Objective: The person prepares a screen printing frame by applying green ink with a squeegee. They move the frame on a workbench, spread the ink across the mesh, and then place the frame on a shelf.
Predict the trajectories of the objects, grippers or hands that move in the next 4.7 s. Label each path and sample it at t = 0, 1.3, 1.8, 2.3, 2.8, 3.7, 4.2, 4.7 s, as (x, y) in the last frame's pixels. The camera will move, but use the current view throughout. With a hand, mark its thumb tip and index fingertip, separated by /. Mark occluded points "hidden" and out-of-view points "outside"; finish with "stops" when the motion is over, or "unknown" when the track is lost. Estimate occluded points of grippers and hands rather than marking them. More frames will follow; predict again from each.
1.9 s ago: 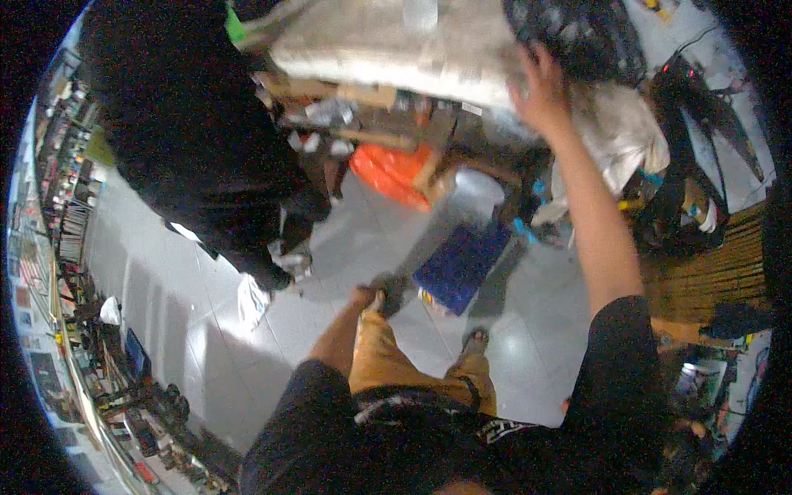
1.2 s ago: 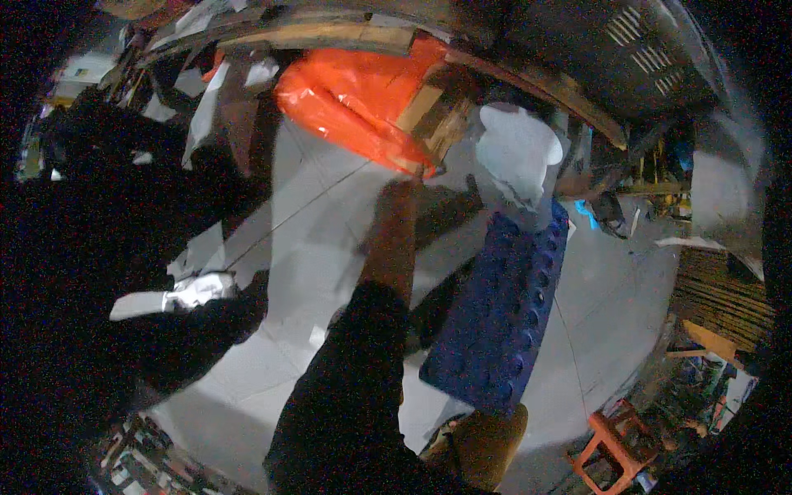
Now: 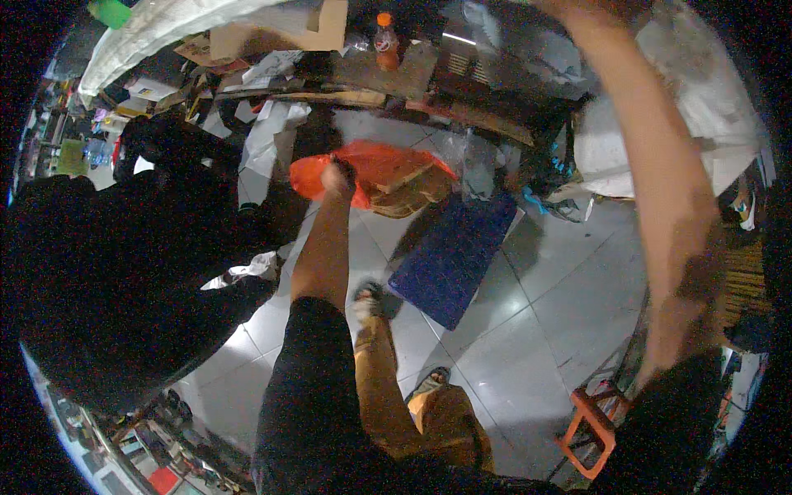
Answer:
orange plastic bag of cardboard: (375, 177) outside outside outside (114, 463) (62, 358) (52, 319) (47, 288)
left hand: (333, 157)/(338, 161) outside outside outside (143, 453)/(146, 452) (82, 356)/(85, 357) (67, 321)/(68, 324) (58, 298)/(60, 299)
right hand: outside (424, 388)/(431, 377) (271, 487)/(279, 488) (180, 463)/(184, 462) (118, 400)/(119, 400) (71, 306)/(72, 306) (64, 281)/(65, 282) (56, 259)/(56, 259)

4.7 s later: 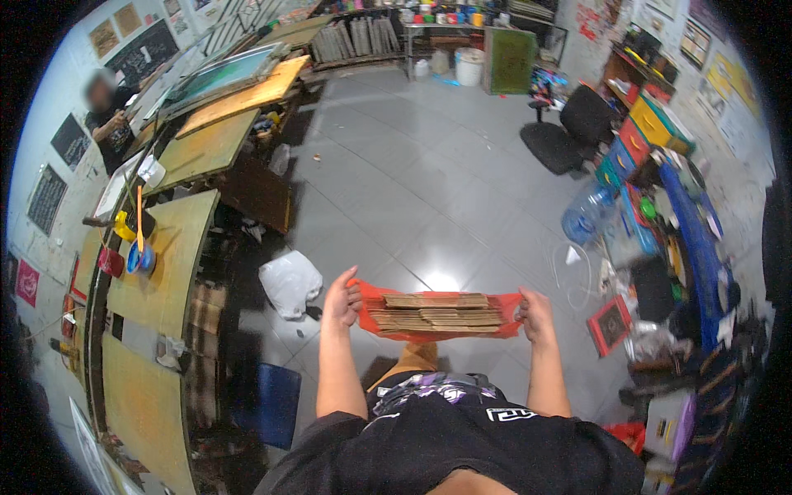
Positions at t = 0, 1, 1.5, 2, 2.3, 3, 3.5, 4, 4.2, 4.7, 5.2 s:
orange plastic bag of cardboard: (437, 314) (413, 69) outside outside (301, 10) (296, 19) stops
white paper sheet: hidden (187, 84) (187, 84) (187, 84) (187, 84) (187, 84) (188, 85) (179, 88) (179, 82) (183, 40) (229, 8)
left hand: (352, 268)/(352, 277) (371, 63)/(371, 68) outside outside outside (270, 33)/(265, 39) (267, 53)/(263, 58) (285, 54)/(281, 58) (288, 56)/(284, 60) (288, 59)/(286, 63) (287, 45)/(284, 49)
right hand: (521, 287)/(524, 299) (455, 52)/(458, 57) outside outside outside (295, 2)/(293, 1) (219, 63)/(214, 66) (206, 61)/(203, 62) (198, 53)/(195, 53) (206, 9)/(205, 9) outside

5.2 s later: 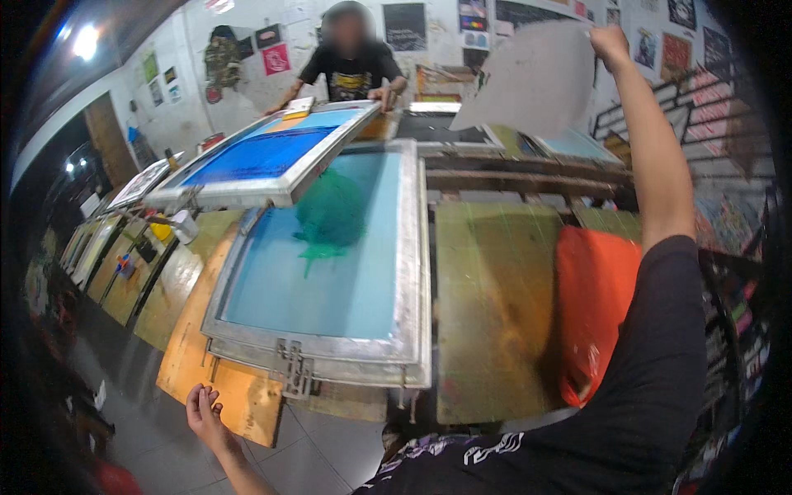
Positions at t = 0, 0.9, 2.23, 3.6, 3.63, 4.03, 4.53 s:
left hand: (200, 394)/(199, 387) outside outside unknown

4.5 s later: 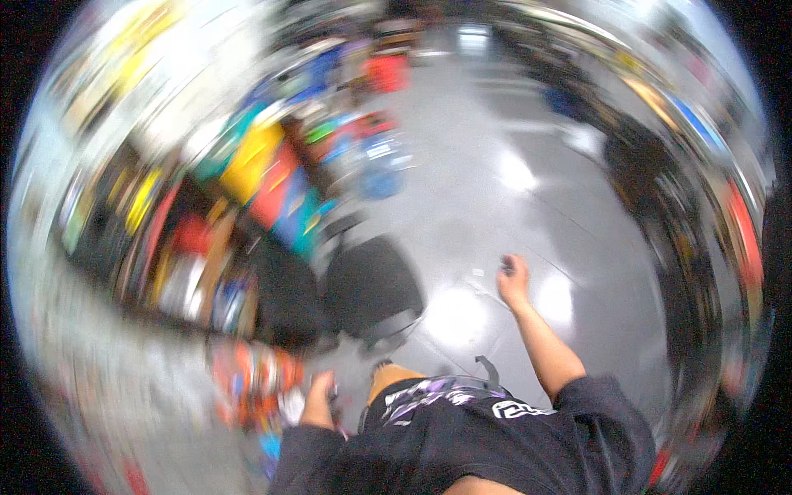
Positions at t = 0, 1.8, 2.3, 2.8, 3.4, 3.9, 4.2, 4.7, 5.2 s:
screen frame with blue ink: (691, 106) (691, 106) (691, 106) (691, 106) (694, 125) stops

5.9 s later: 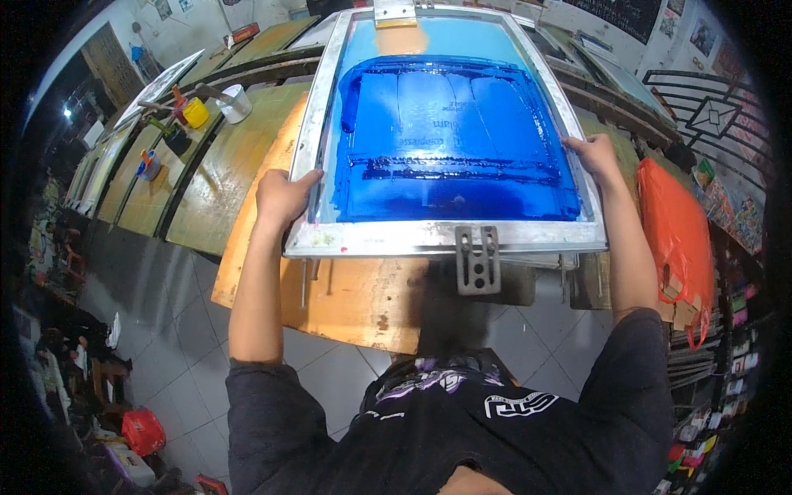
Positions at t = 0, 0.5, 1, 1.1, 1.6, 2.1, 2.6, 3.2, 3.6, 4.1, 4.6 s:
screen frame with blue ink: (445, 124) (443, 160) (446, 143) (446, 126) (463, 115) (444, 121) (443, 118) (461, 106) stops
orange wooden board: (334, 291) (334, 291) (334, 291) (334, 291) (334, 291) (334, 291) (334, 291) (334, 291) (338, 238) (341, 238) (354, 236)
left hand: (318, 175)/(296, 194) (319, 279)/(306, 293) (329, 231)/(303, 251) (321, 191)/(294, 212) (345, 142)/(322, 145) (329, 150)/(304, 156) (329, 149)/(305, 158) (258, 186)/(258, 179) (243, 261)/(252, 274) (251, 266)/(262, 272) (265, 282)/(275, 288)
right hand: (567, 141)/(578, 152) (570, 152)/(577, 154) (567, 151)/(578, 153) (564, 143)/(576, 147) (574, 145)/(583, 157) (549, 147)/(563, 158) (548, 145)/(567, 152) (572, 256)/(597, 258) (440, 331)/(440, 337) (444, 322)/(453, 326) (471, 312)/(476, 315)

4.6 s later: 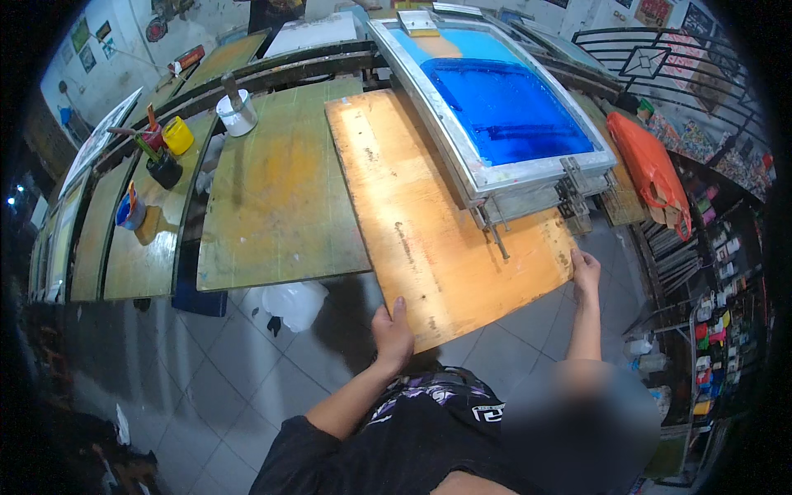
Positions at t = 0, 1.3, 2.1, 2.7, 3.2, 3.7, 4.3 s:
orange wooden board: (433, 229) (447, 203) stops
metal-handled squeegee: (418, 24) (418, 24) (416, 29) (522, 16) (688, 231) (650, 404) (662, 369)
left hand: (401, 299)/(407, 302) (337, 129)/(332, 114) (338, 140)/(335, 122) (339, 129)/(338, 112) (327, 56)/(344, 60) (652, 431)/(644, 416) (670, 375)/(667, 372)
right hand: (574, 249)/(572, 252) (479, 45)/(504, 36) (396, 13)/(420, 2) outside (736, 230)/(736, 195) (633, 443)/(682, 410) (662, 396)/(689, 358)

